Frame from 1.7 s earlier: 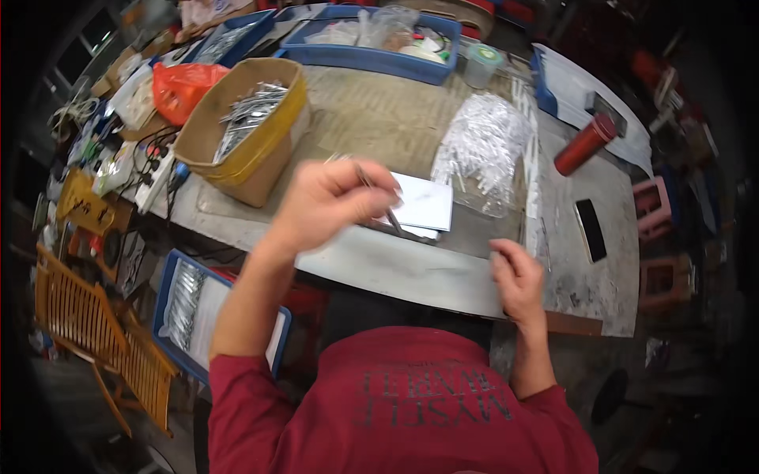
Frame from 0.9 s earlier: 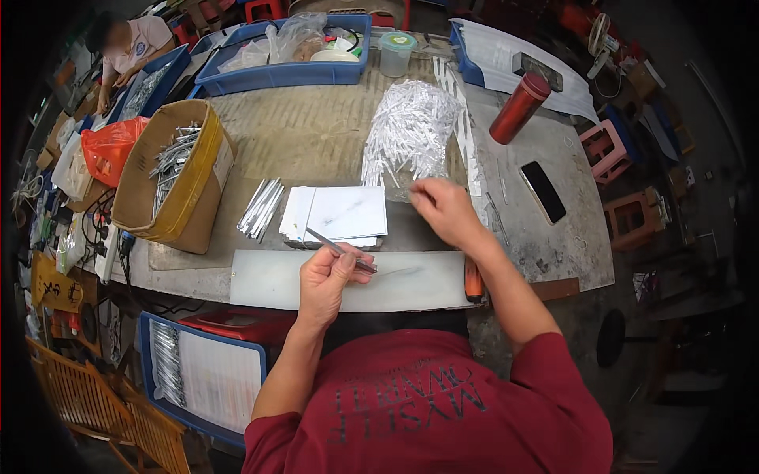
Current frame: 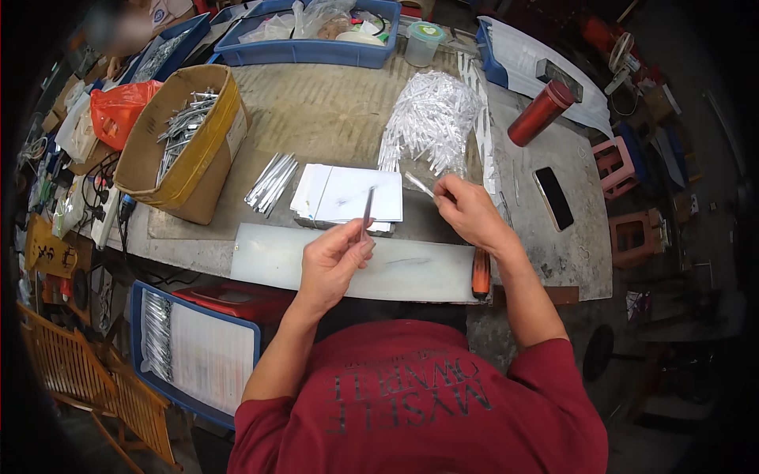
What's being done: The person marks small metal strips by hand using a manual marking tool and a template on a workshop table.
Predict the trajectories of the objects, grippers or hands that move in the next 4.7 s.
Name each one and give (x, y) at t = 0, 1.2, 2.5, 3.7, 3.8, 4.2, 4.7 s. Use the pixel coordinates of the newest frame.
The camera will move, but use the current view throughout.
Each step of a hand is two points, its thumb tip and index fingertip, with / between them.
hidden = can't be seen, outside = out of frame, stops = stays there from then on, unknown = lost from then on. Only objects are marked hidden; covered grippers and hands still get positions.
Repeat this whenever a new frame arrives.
orange-handled screwdriver: (482, 255) (482, 255) (482, 255) (439, 133) (442, 114) (401, 124) (422, 130)
thin metal strip: (366, 216) (393, 233) (408, 236) (362, 197) stops
narrow white paper strip: (421, 186) (399, 229) (408, 236) (362, 197) stops
left hand: (368, 244)/(370, 220) (397, 263)/(400, 241) (399, 273)/(395, 240) (335, 213)/(335, 209) stops
right hand: (442, 196)/(442, 194) (398, 248)/(404, 253) (406, 244)/(403, 245) (430, 140)/(435, 122) (424, 115)/(430, 100) (372, 126)/(383, 127) (356, 143)/(370, 142)

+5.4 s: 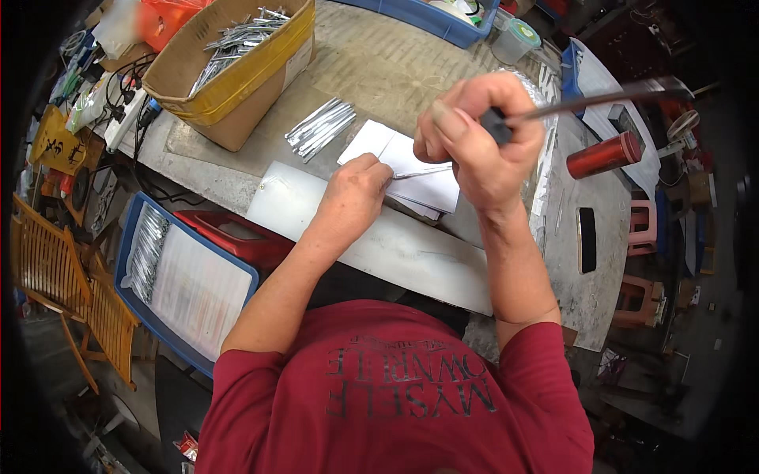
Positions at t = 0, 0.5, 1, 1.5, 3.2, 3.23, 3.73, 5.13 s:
orange-handled screwdriver: (508, 122) (483, 146) (482, 164) (528, 261) (541, 280) stops
thin metal strip: (417, 174) (414, 177) (417, 169) (321, 118) hidden hidden hidden hidden
thin metal strip: hidden hidden hidden hidden hidden hidden (399, 160) (406, 199)
narrow white paper strip: (417, 174) (414, 177) (417, 169) (321, 118) hidden hidden hidden hidden
left hand: (382, 180)/(387, 177) (381, 182)/(387, 179) (383, 174)/(385, 171) (296, 136)/(296, 133) (235, 53)/(237, 48) (233, 39)/(233, 35) (374, 119)/(376, 122) (415, 202)/(420, 211)
right hand: (428, 117)/(445, 115) (406, 130)/(425, 130) (475, 165)/(474, 140) (526, 247)/(532, 228) (541, 256)/(547, 246) (543, 256)/(548, 246) (488, 231)/(491, 217) (488, 162)/(489, 160)

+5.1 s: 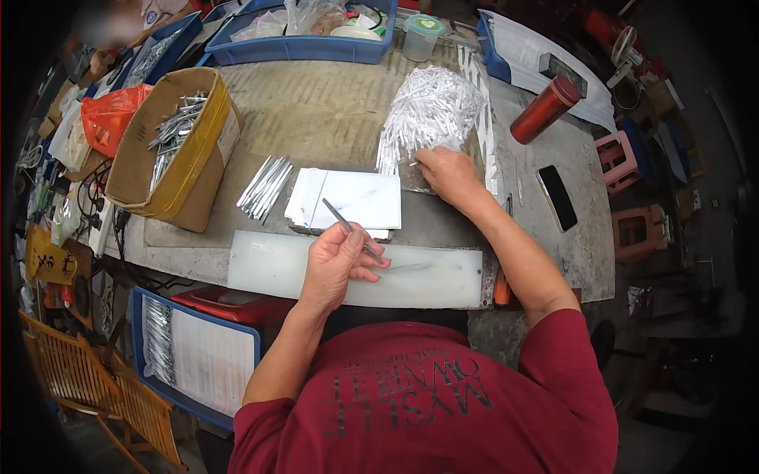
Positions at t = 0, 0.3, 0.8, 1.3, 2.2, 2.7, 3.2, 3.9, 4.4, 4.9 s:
orange-handled screwdriver: (504, 267) (504, 267) (504, 267) (504, 267) (504, 267) (504, 267) (505, 251) (421, 144) (373, 151) (327, 171)
thin metal strip: (351, 230) (355, 214) (370, 222) (382, 239) (389, 248) (382, 237) (357, 201) stops
narrow white paper strip: hidden (415, 208) (388, 241) (389, 246) (389, 250) (381, 238) (356, 201) stops
left hand: (359, 230)/(369, 236) (370, 235)/(376, 222) (383, 255)/(377, 222) (388, 275)/(385, 235) (389, 280)/(382, 234) (356, 265)/(356, 259) (328, 217)/(327, 212) (329, 218)/(329, 216) (325, 223)/(330, 219) (332, 219)/(335, 216)
right hand: (426, 164)/(427, 162) (421, 192)/(417, 193) (395, 236)/(393, 237) (392, 253)/(392, 257) (390, 257)/(388, 263) (428, 236)/(432, 231) (500, 244)/(515, 226) (455, 103)/(434, 113) (375, 114)/(377, 134) (344, 147)/(352, 159)

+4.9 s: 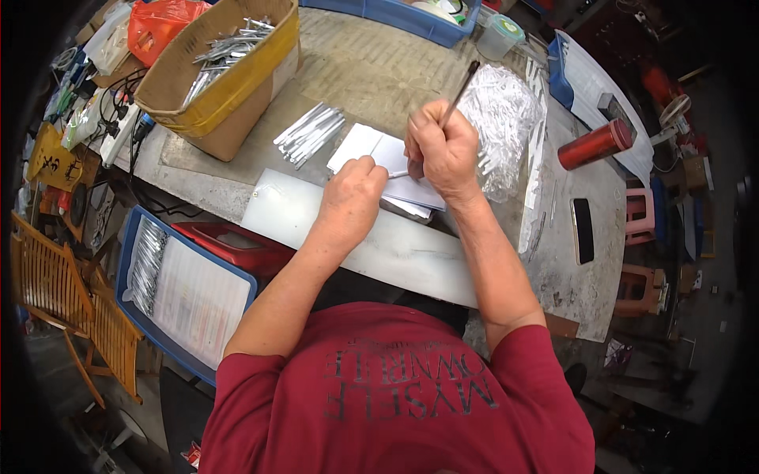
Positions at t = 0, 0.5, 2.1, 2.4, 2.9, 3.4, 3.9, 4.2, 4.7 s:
orange-handled screwdriver: (442, 122) (451, 104) (506, 253) (500, 245) (503, 247) (503, 245) (504, 250) (508, 252) (511, 255)
thin metal strip: (402, 174) (402, 174) (312, 135) (309, 126) hidden hidden hidden hidden hidden
thin metal strip: hidden hidden hidden hidden hidden hidden hidden (351, 131) (409, 220)
narrow white paper strip: (402, 174) (402, 174) (312, 135) (309, 126) hidden hidden hidden hidden hidden
left hand: (370, 183)/(375, 181) (370, 181)/(373, 177) (289, 147)/(289, 149) (290, 141)/(288, 139) (222, 71)/(223, 66) (233, 91)/(233, 95) (211, 65)/(212, 61) (338, 148)/(341, 142) (413, 219)/(416, 217)
right hand: (417, 112)/(419, 127) (410, 92)/(415, 115) (507, 234)/(528, 221) (507, 232)/(523, 223) (521, 233)/(533, 222) (519, 231)/(526, 217) (517, 237)/(521, 227) (473, 235)/(476, 223) (422, 250)/(424, 249)

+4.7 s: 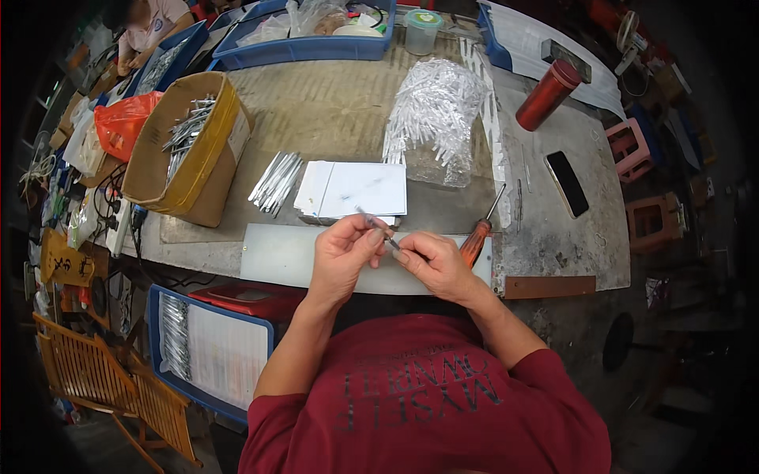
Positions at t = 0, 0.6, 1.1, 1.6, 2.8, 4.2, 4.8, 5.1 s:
thin metal strip: (379, 231) (397, 243) (388, 240) (390, 241) (382, 208) (396, 224) (397, 226) (402, 230)
narrow white paper strip: hidden hidden hidden hidden (392, 214) (401, 226) stops
left hand: (378, 229)/(383, 226) (375, 263)/(377, 262) (374, 262)/(377, 258) (378, 264)/(381, 261) (389, 241)/(395, 236) (396, 253)/(404, 251) (397, 254)/(405, 253) (396, 259)/(404, 257)
right hand: (401, 255)/(405, 254) (430, 211)/(430, 201) (412, 159)/(418, 158) (422, 158)/(427, 158) (397, 228)/(397, 230) (401, 237)/(403, 240) (399, 238)/(400, 240) (399, 238)/(396, 238)

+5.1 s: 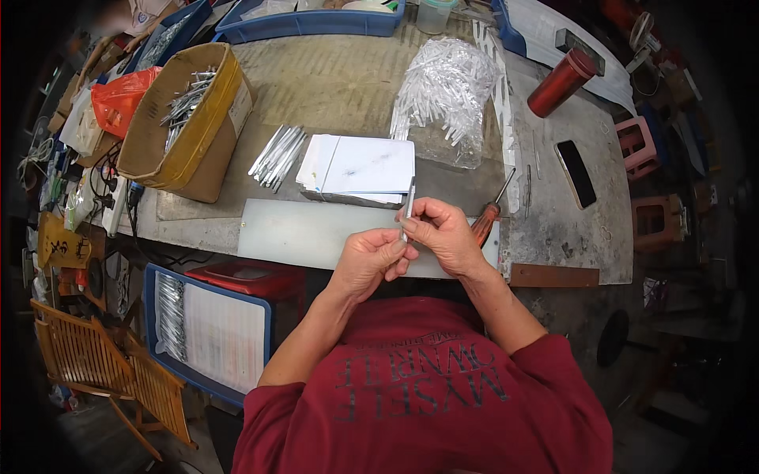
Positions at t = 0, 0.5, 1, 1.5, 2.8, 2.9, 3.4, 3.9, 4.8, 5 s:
orange-handled screwdriver: (491, 212) (491, 212) (511, 211) (410, 71) (354, 114) (350, 116) (309, 132) (316, 132) (492, 200) (493, 200)
thin metal strip: (409, 210) (375, 184) (376, 164) (380, 165) (369, 170) (367, 170) hidden hidden (375, 164) (371, 169)
narrow white paper strip: (409, 211) (374, 185) (375, 165) (379, 165) (369, 170) (367, 170) hidden hidden (374, 164) (369, 169)
left hand: (402, 240)/(409, 238) (348, 209)/(348, 199) (349, 179)/(347, 173) (350, 180)/(350, 176) (348, 183)/(349, 179) (348, 182)/(349, 177) (349, 181)/(354, 180) (348, 182)/(352, 180) (345, 180)/(344, 178) (336, 193)/(336, 189)
right hand: (406, 218)/(403, 218) (471, 193)/(481, 189) (507, 205)/(525, 178) (435, 71)/(437, 62) (359, 117)/(372, 124) (356, 119)/(369, 125) (328, 141)/(340, 140) (338, 134)/(351, 138) (496, 188)/(512, 171) (498, 187)/(510, 179)

